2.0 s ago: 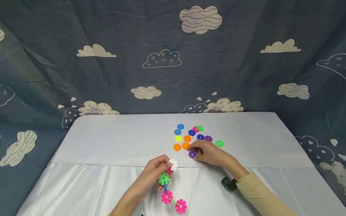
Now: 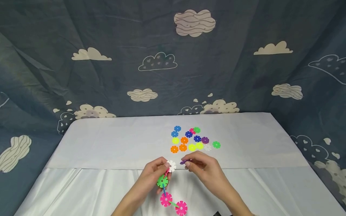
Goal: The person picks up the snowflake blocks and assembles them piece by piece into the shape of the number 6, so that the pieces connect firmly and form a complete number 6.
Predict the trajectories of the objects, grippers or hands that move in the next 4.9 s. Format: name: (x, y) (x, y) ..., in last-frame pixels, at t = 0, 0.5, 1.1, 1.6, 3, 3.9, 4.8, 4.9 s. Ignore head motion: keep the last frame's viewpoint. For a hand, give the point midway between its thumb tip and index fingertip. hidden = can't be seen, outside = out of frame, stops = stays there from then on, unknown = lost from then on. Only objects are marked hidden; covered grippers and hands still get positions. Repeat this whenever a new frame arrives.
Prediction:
purple snowflake block: (184, 162) (180, 163) (179, 163) (178, 166) (172, 161) (170, 158) (172, 159) (173, 160)
right hand: (188, 162) (186, 161) (185, 164) (184, 166) (204, 151) (202, 156) (201, 154) (200, 153)

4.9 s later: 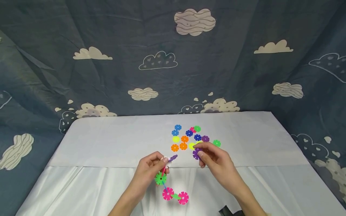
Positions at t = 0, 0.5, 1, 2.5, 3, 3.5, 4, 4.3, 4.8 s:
purple snowflake block: (173, 158) (177, 161) (177, 163) hidden (164, 166) stops
purple snowflake block: (197, 154) (186, 158) (185, 160) (169, 160) (167, 158) (166, 157) (168, 158) stops
right hand: (200, 151) (192, 155) (189, 158) (199, 150) (218, 140) (220, 141) (220, 145) (220, 147) (219, 148)

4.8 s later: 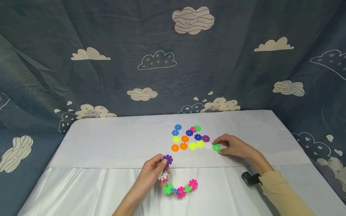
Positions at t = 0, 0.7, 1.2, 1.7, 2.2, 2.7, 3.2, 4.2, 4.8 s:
chain of linked multicolored snowflake blocks: (169, 188) (168, 189) (168, 190) (168, 190) (166, 193) (162, 198) (168, 200) (165, 187) (165, 185)
purple snowflake block: (168, 160) (168, 159) (167, 159) (165, 158) (168, 160) (172, 166) (173, 168) (167, 163) (167, 163)
green snowflake block: (216, 148) (218, 147) (214, 148) (203, 154) (188, 159) (180, 164) (180, 167) (174, 162) (175, 161)
left hand: (173, 162) (173, 161) (172, 161) (171, 159) (173, 161) (178, 166) (179, 168) (175, 162) (175, 162)
right hand: (220, 147) (222, 146) (218, 147) (208, 150) (194, 157) (187, 164) (186, 166) (214, 144) (211, 145)

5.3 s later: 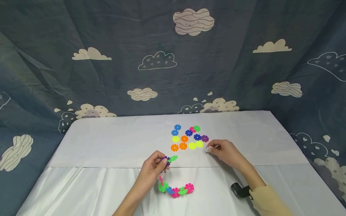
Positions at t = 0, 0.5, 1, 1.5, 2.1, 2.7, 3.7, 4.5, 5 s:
chain of linked multicolored snowflake blocks: (163, 187) (164, 190) (162, 193) (163, 193) (163, 192) (171, 195) (162, 195) stops
purple snowflake block: (163, 169) (164, 169) hidden hidden hidden (167, 183) (157, 181) stops
purple snowflake block: (166, 161) (167, 161) (170, 165) (171, 165) (170, 166) (169, 176) (159, 174) stops
green snowflake block: (173, 158) (173, 158) (178, 163) (179, 163) (178, 165) (174, 169) (163, 168) (164, 168) (167, 170)
white snowflake block: (209, 149) (203, 152) (191, 158) (188, 161) (185, 161) (177, 163) (167, 162) stops
yellow snowflake block: (192, 146) (192, 146) (192, 146) (192, 146) (192, 146) (192, 146) (192, 145) (194, 148) (191, 158)
left hand: (173, 159) (174, 159) (177, 163) (178, 164) (177, 165) (181, 164) (172, 161) stops
right hand: (212, 148) (203, 151) (192, 158) (190, 159) (187, 160) (185, 160) (196, 144) (197, 147) (194, 155)

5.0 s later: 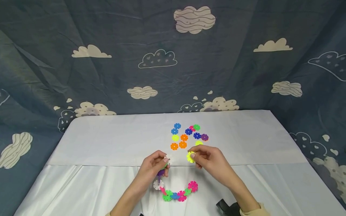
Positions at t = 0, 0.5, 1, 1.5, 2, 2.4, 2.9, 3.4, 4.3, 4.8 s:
white snowflake block: (168, 159) (172, 164) (174, 167) (165, 161) (165, 160) (165, 161) (165, 160) (165, 160) (167, 162) (168, 163)
yellow snowflake block: (191, 157) (183, 164) (182, 168) (173, 159) (172, 159) (172, 159) (171, 158) (171, 158) (175, 161) (176, 162)
yellow snowflake block: (199, 143) (199, 143) (199, 143) (199, 143) (199, 144) (199, 145) (201, 147) (201, 150) (184, 160) (184, 161)
left hand: (174, 159) (178, 163) (181, 168) (174, 161) (173, 161) (172, 160) (171, 160) (171, 160) (175, 161) (176, 165)
right hand: (194, 154) (187, 159) (186, 162) (196, 153) (204, 142) (203, 145) (205, 147) (205, 149) (190, 158) (188, 161)

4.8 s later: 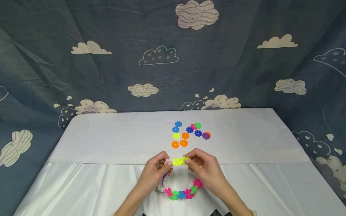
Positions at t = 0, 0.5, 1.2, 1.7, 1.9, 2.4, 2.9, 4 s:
chain of linked multicolored snowflake blocks: (168, 191) (170, 196) (169, 199) (169, 199) (169, 199) (169, 199) (169, 199) (172, 202)
purple snowflake block: (163, 183) (165, 187) (163, 192) (163, 193) (163, 192) (163, 192) (163, 191) (168, 195)
purple snowflake block: (164, 176) (164, 178) (158, 185) (158, 185) (159, 185) (159, 185) (159, 184) (162, 187)
green snowflake block: hidden (166, 172) (160, 180) (159, 180) (159, 180) (159, 179) (160, 178) (162, 180)
white snowflake block: (169, 162) (168, 163) (164, 169) (162, 174) stops
yellow snowflake block: (177, 161) (176, 161) hidden hidden hidden hidden hidden (167, 165)
yellow snowflake block: (185, 160) (183, 158) (173, 161) stops
orange snowflake block: (184, 143) (184, 143) (184, 143) (184, 143) (184, 144) (189, 146) (190, 152) (181, 157)
right hand: (189, 160) (187, 157) (195, 145) (188, 141) (188, 143) (195, 145) (195, 150) (186, 154)

